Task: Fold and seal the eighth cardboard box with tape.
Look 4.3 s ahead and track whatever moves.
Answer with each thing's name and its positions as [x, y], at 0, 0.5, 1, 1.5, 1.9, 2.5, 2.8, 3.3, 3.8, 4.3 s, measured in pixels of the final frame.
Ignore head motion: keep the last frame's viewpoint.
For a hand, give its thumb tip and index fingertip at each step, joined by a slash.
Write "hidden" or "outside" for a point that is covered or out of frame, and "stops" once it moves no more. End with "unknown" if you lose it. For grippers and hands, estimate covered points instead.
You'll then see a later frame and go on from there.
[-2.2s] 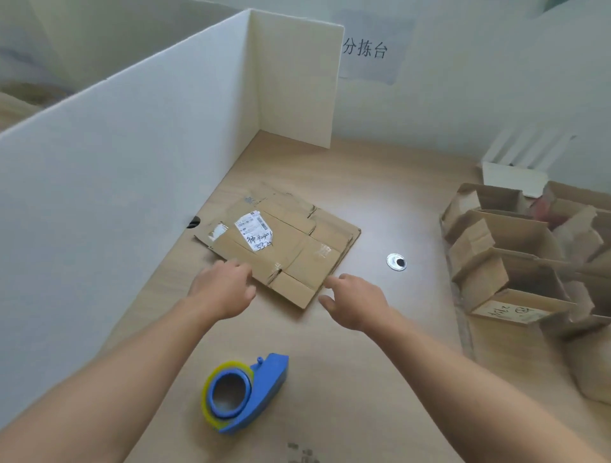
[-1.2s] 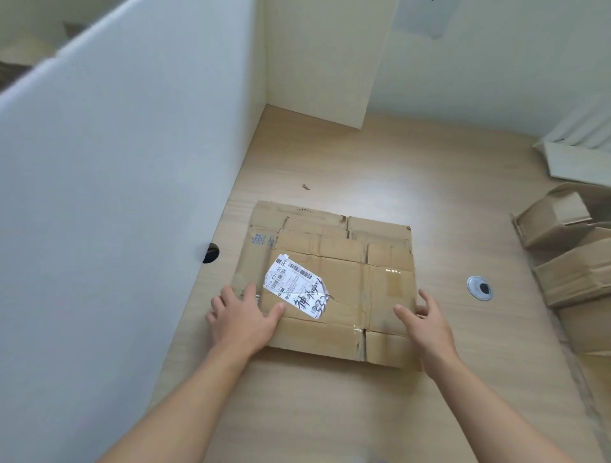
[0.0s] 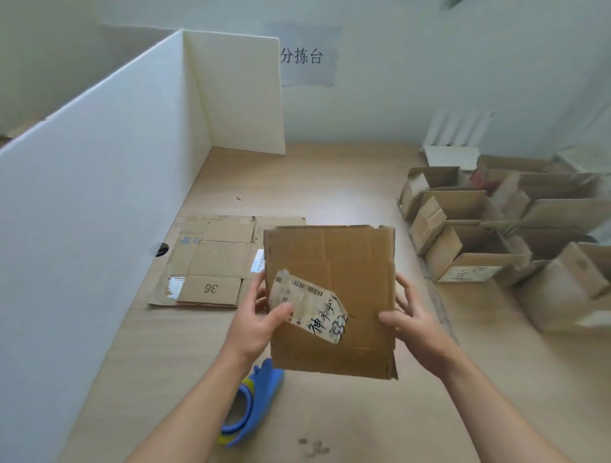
small cardboard box with handwritten white label: [330, 301] [419, 387] [409, 397] [391, 386] [390, 402] [396, 399] [391, 397] [384, 396] [385, 396] [397, 403]
blue tape dispenser with yellowish tape roll: [248, 404] [248, 404] [248, 404] [248, 404] [248, 404] [248, 404] [248, 404] [253, 399] [283, 369] [352, 377]
left hand: [296, 306]/[271, 270] [369, 411]/[352, 352] [365, 377]/[345, 319] [353, 363]/[341, 344] [357, 398]/[345, 377] [365, 409]/[340, 373] [340, 399]/[322, 367] [270, 409]/[257, 367] [284, 385]/[283, 341] [359, 404]/[362, 370]
right hand: [376, 313]/[382, 272] [459, 404]/[459, 358] [444, 384]/[466, 340] [433, 356]/[421, 334] [428, 389]/[424, 362] [389, 405]/[370, 363] [383, 403]/[372, 372] [381, 397]/[370, 368] [381, 395]/[373, 359] [396, 376]/[382, 352]

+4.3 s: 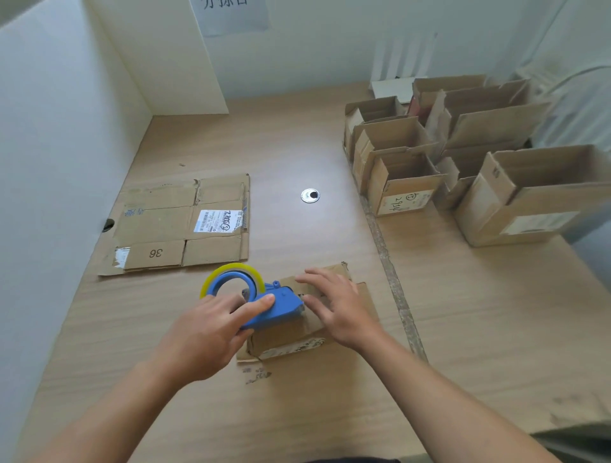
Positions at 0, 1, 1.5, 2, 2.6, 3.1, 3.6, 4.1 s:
small cardboard box with handwritten white label: [301, 317] [311, 313] [311, 313] [311, 313] [312, 312] [303, 312] [295, 304] [287, 300]
blue tape dispenser with yellowish tape roll: [251, 299] [266, 301] [266, 301] [265, 302] [266, 301] [266, 298] [238, 289] [169, 294]
left hand: [254, 320]/[267, 294] [265, 316]/[277, 277] [267, 314]/[281, 277] [267, 316]/[281, 278] [268, 320]/[280, 279] [258, 322]/[282, 280] [226, 293]/[260, 269] [169, 291]/[207, 268]
right hand: [302, 295]/[294, 278] [371, 272]/[377, 278] [368, 276]/[376, 278] [365, 286]/[371, 288] [360, 289]/[354, 258] [326, 319]/[318, 278] [322, 316]/[307, 281] [320, 315]/[304, 284]

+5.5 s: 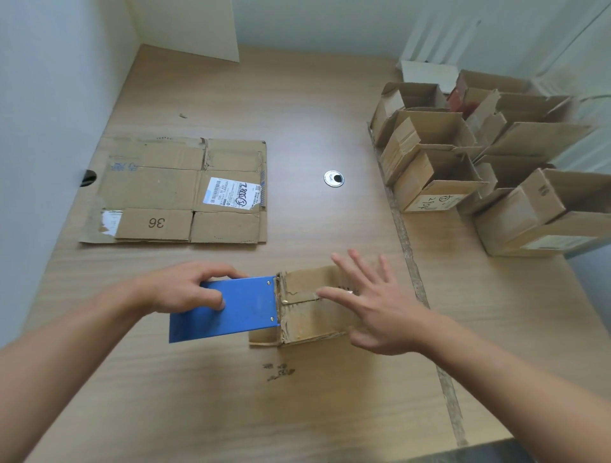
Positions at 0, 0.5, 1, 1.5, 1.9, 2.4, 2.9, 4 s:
small cardboard box with handwritten white label: [329, 306] [325, 302] [322, 302] [321, 303] [321, 304] [324, 304] [349, 308] [305, 289]
blue tape dispenser with yellowish tape roll: [224, 308] [198, 307] [217, 312] [198, 313] [172, 313] [227, 321] [204, 342] [185, 341]
left hand: [219, 307]/[252, 288] [192, 304]/[229, 284] [212, 312]/[242, 294] [203, 309]/[232, 294] [190, 307]/[213, 295] [250, 306]/[244, 301] [216, 317]/[214, 307] [192, 320]/[195, 289]
right hand: [346, 327]/[318, 286] [299, 337]/[284, 293] [299, 336]/[282, 291] [299, 336]/[282, 292] [298, 335]/[282, 293] [296, 335]/[281, 293] [320, 340]/[308, 299] [288, 337]/[279, 293]

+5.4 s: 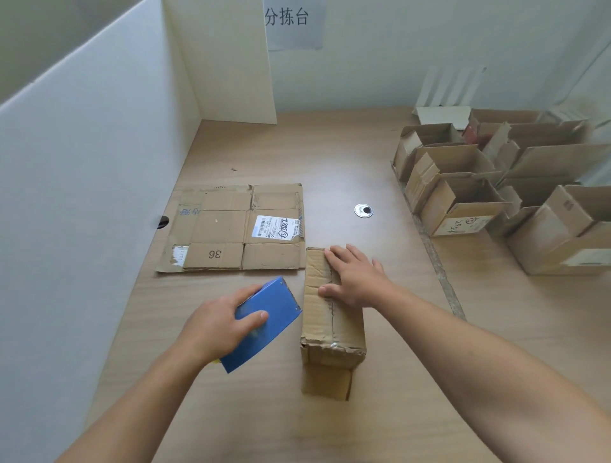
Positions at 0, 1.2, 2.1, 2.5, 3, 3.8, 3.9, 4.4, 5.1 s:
blue tape dispenser with yellowish tape roll: [257, 324] [274, 325] [263, 337] [237, 333] [241, 332] [252, 337] [252, 338] [253, 333] [256, 338]
left hand: [262, 311]/[264, 283] [270, 347]/[287, 307] [250, 347]/[278, 302] [254, 325]/[272, 314] [254, 325]/[272, 318] [269, 330]/[281, 319] [271, 331]/[283, 317] [270, 326]/[283, 311] [273, 331]/[285, 315]
right hand: [318, 287]/[326, 248] [326, 309]/[324, 316] [352, 314]/[358, 326] [385, 336]/[396, 354] [380, 339]/[392, 354] [368, 347]/[371, 365] [370, 352]/[377, 374] [358, 347]/[368, 364] [360, 345]/[363, 333]

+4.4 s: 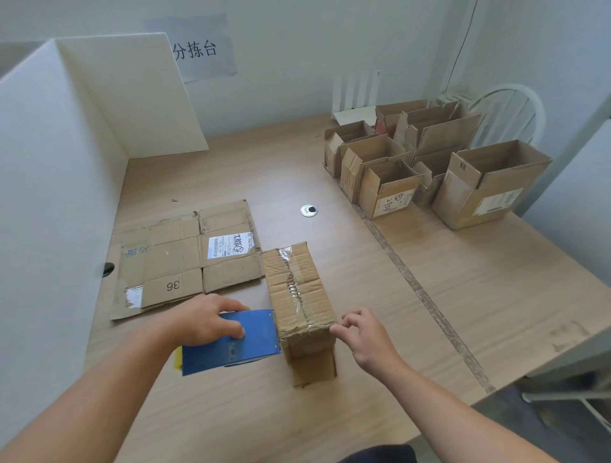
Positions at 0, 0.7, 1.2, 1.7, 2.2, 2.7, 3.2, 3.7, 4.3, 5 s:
blue tape dispenser with yellowish tape roll: [228, 341] [233, 342] [232, 342] [223, 348] [230, 341] [230, 354] [215, 358] stops
left hand: [243, 330]/[253, 313] [247, 332]/[256, 315] [247, 333]/[257, 315] [224, 341]/[241, 322] [244, 328]/[249, 318] [233, 349]/[228, 323] [256, 343]/[249, 321] [283, 328]/[281, 332] [294, 335]/[287, 318] [286, 335]/[293, 314]
right hand: [330, 327]/[342, 337] [332, 324]/[332, 315] [295, 317]/[310, 278] [300, 317]/[299, 291] [298, 318]/[294, 294] [301, 316]/[299, 292] [310, 321]/[313, 284] [309, 320]/[313, 284] [314, 327]/[310, 286] [321, 330]/[308, 292]

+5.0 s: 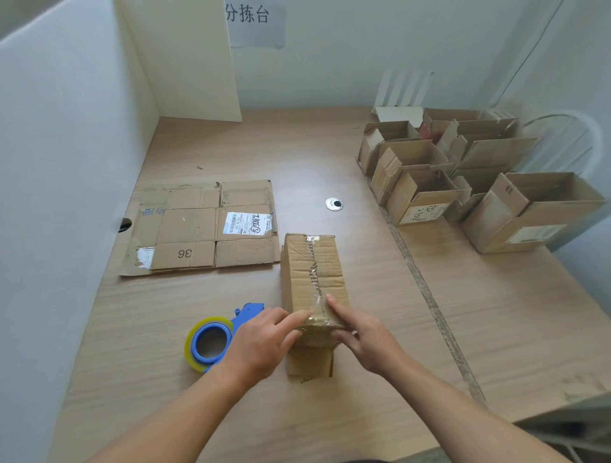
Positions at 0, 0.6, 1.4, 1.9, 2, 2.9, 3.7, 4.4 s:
small cardboard box with handwritten white label: [314, 298] [311, 294] [318, 282] [320, 281] [323, 281] [333, 284] [340, 297] [315, 304]
left hand: [298, 331]/[309, 311] [277, 318]/[277, 306] [279, 301]/[284, 292] [296, 305]/[297, 286] [298, 306]/[299, 286] [293, 280]/[278, 263] [327, 295]/[314, 271] [272, 297]/[267, 276]
right hand: [333, 332]/[327, 291] [321, 333]/[312, 305] [321, 296]/[317, 273] [311, 266]/[334, 212] [313, 264]/[333, 215] [373, 258]/[363, 252] [371, 300]/[380, 270] [324, 335]/[321, 304]

